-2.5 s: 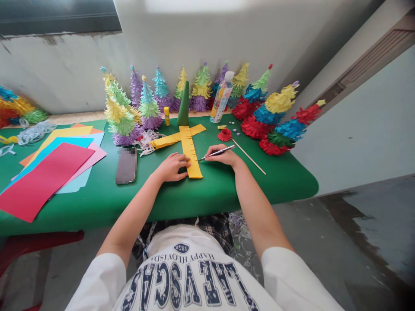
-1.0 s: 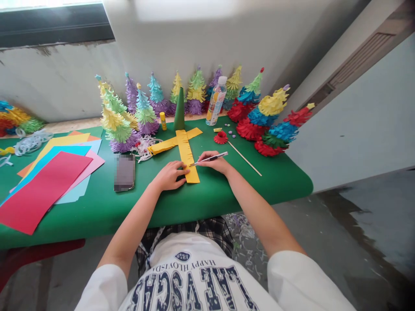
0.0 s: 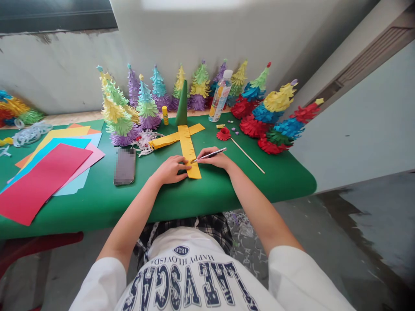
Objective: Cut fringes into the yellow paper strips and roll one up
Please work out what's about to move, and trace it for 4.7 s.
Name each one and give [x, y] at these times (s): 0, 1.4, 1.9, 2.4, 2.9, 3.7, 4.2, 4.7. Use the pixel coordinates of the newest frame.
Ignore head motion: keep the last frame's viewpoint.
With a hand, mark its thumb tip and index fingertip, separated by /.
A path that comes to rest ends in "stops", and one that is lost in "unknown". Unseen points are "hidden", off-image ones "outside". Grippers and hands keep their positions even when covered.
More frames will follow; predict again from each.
right hand: [197, 163]/[198, 160] [206, 161]/[207, 159] [202, 161]/[202, 159] [199, 159]/[199, 157] [198, 161]/[198, 158] [198, 162]/[198, 160] [200, 162]/[201, 160] [204, 161]/[206, 159]

